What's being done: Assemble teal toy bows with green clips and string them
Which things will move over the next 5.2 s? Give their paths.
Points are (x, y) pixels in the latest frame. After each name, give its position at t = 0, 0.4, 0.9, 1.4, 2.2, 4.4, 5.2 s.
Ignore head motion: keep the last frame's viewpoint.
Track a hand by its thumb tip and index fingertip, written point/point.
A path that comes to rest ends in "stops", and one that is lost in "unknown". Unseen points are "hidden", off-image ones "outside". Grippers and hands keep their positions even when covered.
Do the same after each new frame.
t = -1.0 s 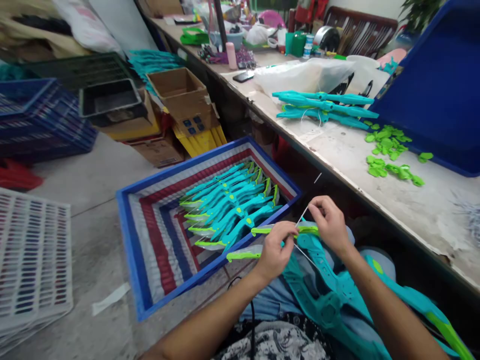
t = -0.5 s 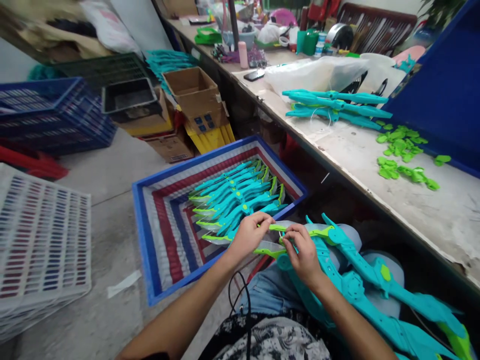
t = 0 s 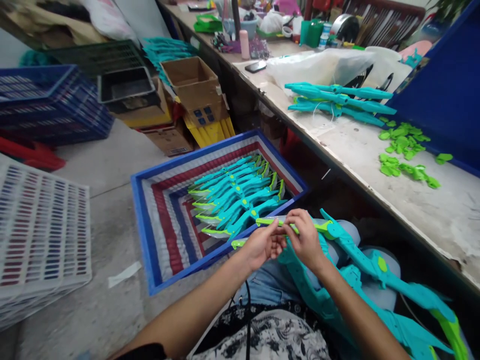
teal toy bow with green tips: (381, 266) (379, 265) (377, 264) (378, 264) (392, 266) (325, 220) (227, 219)
white bow string: (339, 293) (350, 301) (351, 300) (359, 303) (354, 301) (386, 328) (301, 239)
left hand: (286, 223)/(286, 237) (283, 226)/(282, 227) (291, 223)/(287, 228) (288, 223)/(286, 225) (293, 234)/(289, 234) (302, 211)/(302, 194) (245, 232)/(259, 227)
right hand: (286, 225)/(284, 230) (285, 232)/(280, 233) (291, 223)/(285, 223) (290, 224)/(282, 224) (334, 245)/(332, 244) unknown

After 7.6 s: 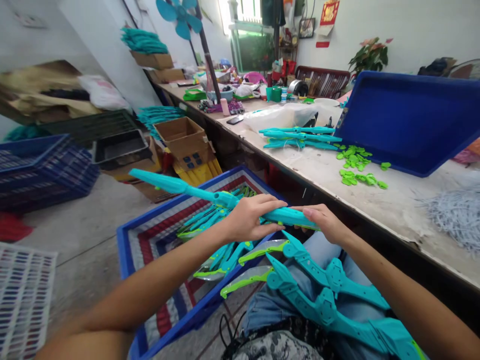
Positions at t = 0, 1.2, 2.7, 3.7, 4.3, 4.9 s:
teal toy bow with green tips: (225, 200) (257, 245) (246, 223) (249, 189) (233, 199) (251, 195)
white bow string: hidden (268, 260) (252, 245) hidden hidden hidden
left hand: (284, 227)/(290, 206) (301, 241)/(308, 212) (315, 251)/(322, 236) (303, 225)/(307, 200) (277, 224)/(285, 213) (254, 201)/(253, 190)
right hand: (299, 209)/(285, 216) (333, 212)/(310, 237) (335, 232)/(307, 226) (316, 232)/(304, 201) (301, 233)/(289, 217) (276, 211)/(276, 202)

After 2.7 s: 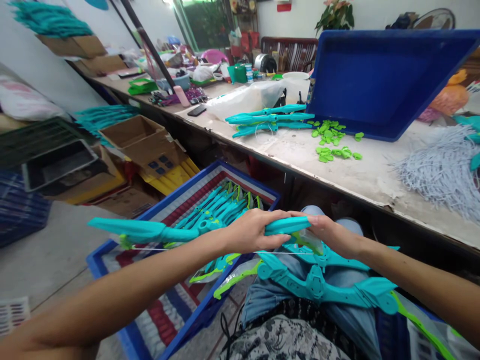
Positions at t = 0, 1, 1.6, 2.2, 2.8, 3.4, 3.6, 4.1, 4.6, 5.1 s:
teal toy bow with green tips: (206, 229) (203, 190) (195, 202) (215, 194) (169, 153) (385, 220) (368, 307) (351, 319) (374, 286) (380, 267)
white bow string: (217, 251) hidden hidden hidden (215, 161) (318, 195) (333, 236) (397, 271) (376, 225) (378, 216)
left hand: (289, 240)/(297, 222) (273, 217)/(276, 188) (254, 218)/(261, 204) (221, 200)/(219, 187) (212, 198)/(214, 183) (288, 248)/(304, 207) unknown
right hand: (305, 218)/(280, 216) (287, 221)/(274, 189) (274, 224)/(265, 208) (246, 206)/(247, 195) (228, 226)/(227, 196) (328, 224)/(314, 209) (343, 290)/(325, 263) (328, 295)/(320, 275) (343, 256)/(336, 239) (311, 247)/(314, 224)

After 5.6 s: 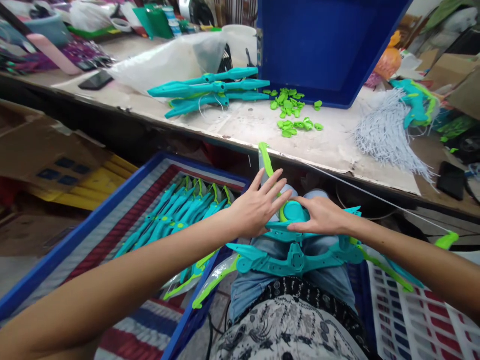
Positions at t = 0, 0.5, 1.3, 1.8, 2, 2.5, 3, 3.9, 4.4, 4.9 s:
teal toy bow with green tips: (349, 230) (354, 228) (358, 217) (355, 223) (354, 221) (275, 204) (164, 252) (197, 231) stops
teal toy bow with green tips: (296, 235) (296, 235) (296, 235) (296, 235) (296, 235) (296, 235) (296, 235) (296, 235) (303, 211) (304, 207)
white bow string: (353, 188) (362, 183) (360, 185) (354, 182) (351, 181) (260, 161) (112, 257) hidden hidden hidden
left hand: (269, 229)/(292, 192) (272, 225)/(298, 191) (278, 217)/(284, 204) (278, 219)/(299, 187) (274, 219)/(293, 189) (201, 244)/(202, 194) (152, 265)/(142, 255) (197, 228)/(191, 227) (300, 225)/(301, 204) (302, 216)/(303, 198)
right hand: (286, 228)/(289, 203) (291, 225)/(295, 203) (291, 226)/(291, 195) (295, 228)/(291, 194) (300, 230)/(291, 189) (244, 205)/(235, 197) (242, 195)/(234, 188) (308, 232)/(302, 219) (319, 202)/(314, 196) (287, 136)/(286, 136)

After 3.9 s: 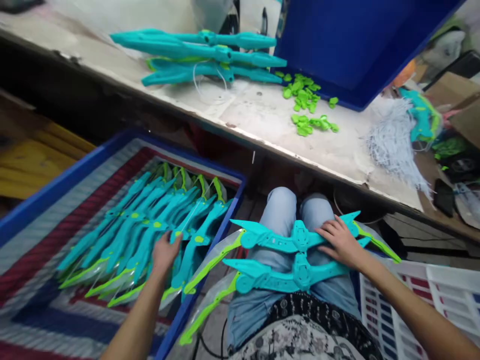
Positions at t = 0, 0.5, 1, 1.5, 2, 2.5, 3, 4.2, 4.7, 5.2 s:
teal toy bow with green tips: (300, 238) (311, 222) (309, 216) (313, 218) (314, 216) (314, 218) (313, 218) (321, 224) (321, 228) (323, 228)
small green clip: hidden hidden (303, 133) (344, 166) (351, 169) (320, 215) (317, 218) hidden hidden hidden
small green clip: hidden hidden hidden hidden hidden hidden hidden (346, 150) (347, 178) (327, 229)
left hand: (182, 234)/(173, 231) (309, 236)/(311, 214) (309, 226)/(312, 206) (317, 229)/(317, 209) (314, 214)/(310, 199) (327, 206)/(321, 211) (325, 213)/(319, 211) (323, 227)/(319, 220) (325, 218)/(320, 220) (327, 221)/(320, 221)
right hand: (318, 246)/(312, 231) (334, 214)/(328, 207) (304, 136)/(300, 135) (341, 161)/(339, 159) (348, 173)/(343, 168) (323, 220)/(316, 214) (314, 221)/(316, 198) (346, 152)/(342, 155) (342, 185)/(339, 182) (323, 235)/(319, 233)

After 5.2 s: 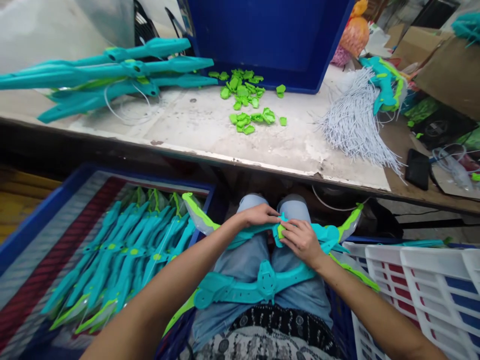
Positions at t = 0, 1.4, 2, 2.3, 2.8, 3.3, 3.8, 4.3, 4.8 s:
teal toy bow with green tips: (281, 230) (284, 232) (284, 232) (284, 232) (284, 232) (284, 229) (281, 230) (277, 220) (277, 218)
teal toy bow with green tips: (266, 281) (269, 279) (277, 267) (278, 269) (279, 265) (281, 277) (272, 281) stops
small green clip: hidden hidden hidden hidden hidden hidden (283, 236) (277, 223) (277, 216)
small green clip: (283, 121) (292, 135) (291, 225) (278, 272) (279, 275) hidden hidden hidden hidden
small green clip: hidden hidden hidden hidden hidden hidden hidden (234, 117) (279, 197)
left hand: (283, 222)/(282, 222) (268, 322)/(271, 261) (284, 263)/(274, 262) (285, 258)/(278, 262) (284, 272)/(274, 264) (272, 290)/(288, 278) (253, 237)/(259, 230) (249, 131)/(252, 137) (285, 193)/(282, 192)
right hand: (280, 238)/(277, 236) (287, 138)/(285, 135) (293, 228)/(293, 222) (281, 280)/(277, 276) (277, 275)/(280, 255) (291, 232)/(290, 220) (283, 233)/(277, 216) (280, 239)/(274, 240) (282, 200)/(270, 188)

